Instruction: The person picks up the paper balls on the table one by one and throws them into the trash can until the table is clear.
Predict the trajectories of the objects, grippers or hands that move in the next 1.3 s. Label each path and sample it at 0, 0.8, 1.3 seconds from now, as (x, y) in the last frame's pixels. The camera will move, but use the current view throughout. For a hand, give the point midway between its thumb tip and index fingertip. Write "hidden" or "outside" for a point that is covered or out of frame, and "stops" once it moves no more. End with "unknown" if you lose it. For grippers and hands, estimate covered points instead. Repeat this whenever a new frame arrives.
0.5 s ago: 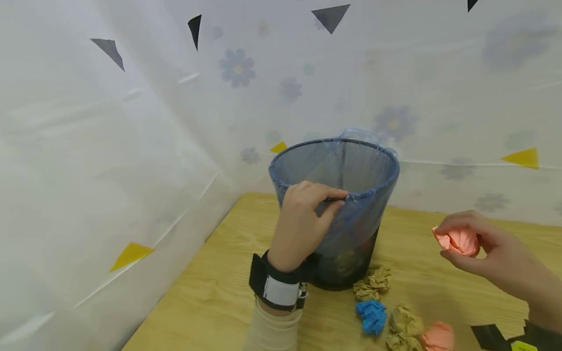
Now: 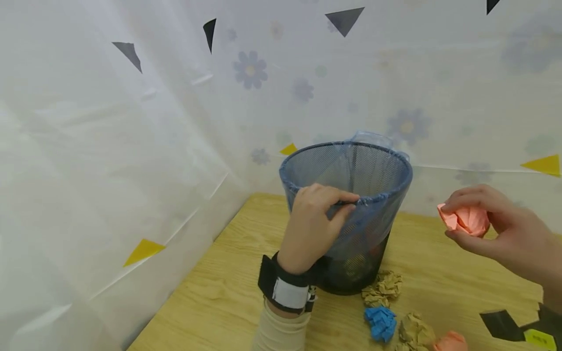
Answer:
pink paper ball: (465, 219) (434, 181) hidden
right hand: (448, 223) (421, 188) unknown

